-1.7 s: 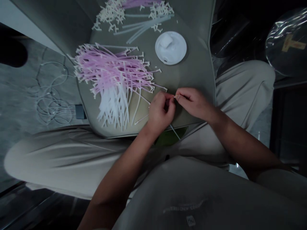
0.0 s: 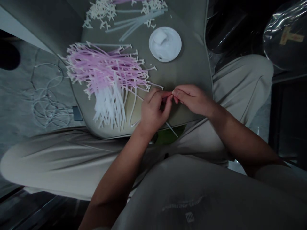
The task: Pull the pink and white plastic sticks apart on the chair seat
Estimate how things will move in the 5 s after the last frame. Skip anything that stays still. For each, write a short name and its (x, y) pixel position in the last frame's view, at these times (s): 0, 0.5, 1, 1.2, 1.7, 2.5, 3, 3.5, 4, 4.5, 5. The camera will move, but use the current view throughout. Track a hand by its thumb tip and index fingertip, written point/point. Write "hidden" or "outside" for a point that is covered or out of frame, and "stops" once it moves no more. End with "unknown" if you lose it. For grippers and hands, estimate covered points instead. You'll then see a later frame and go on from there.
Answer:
left hand: (171, 98)/(171, 97) (174, 95)/(173, 94) (173, 93)/(171, 93) (171, 93)/(172, 91) (168, 93)/(168, 93) (171, 96)/(172, 95) (170, 97)/(171, 97) (170, 96)/(170, 97) (170, 97)/(170, 98) stops
right hand: (170, 90)/(178, 103) (173, 88)/(180, 100) (173, 84)/(179, 98) (174, 82)/(179, 96) (174, 89)/(177, 99) (173, 90)/(178, 101) (173, 89)/(179, 101) (173, 91)/(179, 102) (172, 92)/(179, 101) (173, 93)/(180, 102) (174, 94)/(180, 102)

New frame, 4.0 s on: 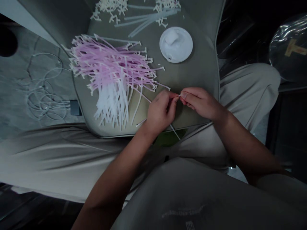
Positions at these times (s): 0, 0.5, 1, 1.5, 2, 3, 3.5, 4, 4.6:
pink and white plastic stick assembly: (172, 127) (171, 126) (172, 127) (173, 129) (172, 129) (169, 131) (164, 134) (155, 128) (143, 126)
small white plastic connector: (180, 96) (180, 97) (180, 97) (181, 98) (180, 97) (176, 86) stops
small white plastic connector: hidden hidden hidden hidden hidden hidden hidden outside (140, 45)
left hand: (177, 99)/(177, 101) (177, 100)/(177, 100) (177, 101)/(178, 101) (178, 102)/(178, 100) (178, 101)/(175, 99) (166, 116)/(162, 106) (168, 113)/(169, 105) (165, 112)/(164, 109) (133, 91)/(128, 69)
right hand: (181, 94)/(186, 105) (181, 95)/(187, 105) (182, 97)/(187, 106) (181, 98)/(187, 106) (180, 95)/(186, 105) (189, 74)/(187, 75) (182, 2)/(182, 6) (159, 7)/(160, 11) (135, 46)/(147, 44)

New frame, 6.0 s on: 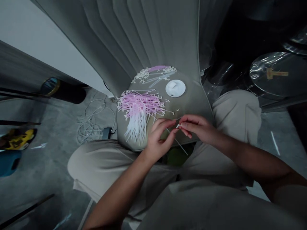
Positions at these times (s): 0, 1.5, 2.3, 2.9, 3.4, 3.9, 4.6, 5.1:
pink and white plastic stick assembly: (171, 133) (173, 137) (174, 137) (173, 137) (176, 140) (177, 138) stops
small white plastic connector: (178, 127) (176, 124) (175, 121) (175, 119) (183, 108) (182, 112) stops
left hand: (175, 130)/(177, 124) (175, 128)/(174, 122) (173, 126)/(174, 122) (173, 121)/(173, 119) (179, 120)/(178, 118) (177, 115)/(179, 112) (178, 114)/(179, 114) (178, 114)/(179, 115)
right hand: (180, 124)/(180, 128) (175, 123)/(173, 124) (175, 121)/(174, 123) (175, 118)/(174, 120) (183, 108)/(183, 110) (182, 111)/(182, 113) stops

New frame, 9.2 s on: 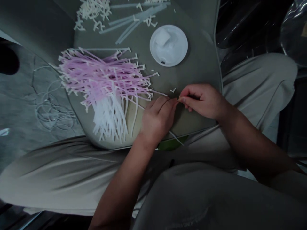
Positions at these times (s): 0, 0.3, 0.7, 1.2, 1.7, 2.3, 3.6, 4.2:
right hand: (179, 100)/(181, 104) (178, 100)/(179, 105) (178, 97)/(181, 107) (178, 97)/(180, 107) (178, 97)/(181, 107) (180, 92)/(182, 105) (179, 97)/(183, 109) (180, 92)/(183, 105)

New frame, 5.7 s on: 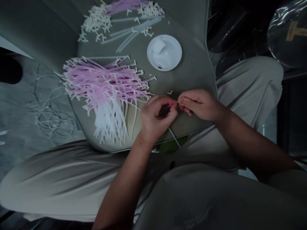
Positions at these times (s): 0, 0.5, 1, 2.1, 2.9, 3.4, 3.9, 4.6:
pink and white plastic stick assembly: (169, 128) (170, 129) (168, 113) stops
right hand: (178, 100)/(182, 111) (182, 94)/(184, 110) (182, 95)/(188, 112) (182, 98)/(189, 114) (182, 94)/(188, 111) stops

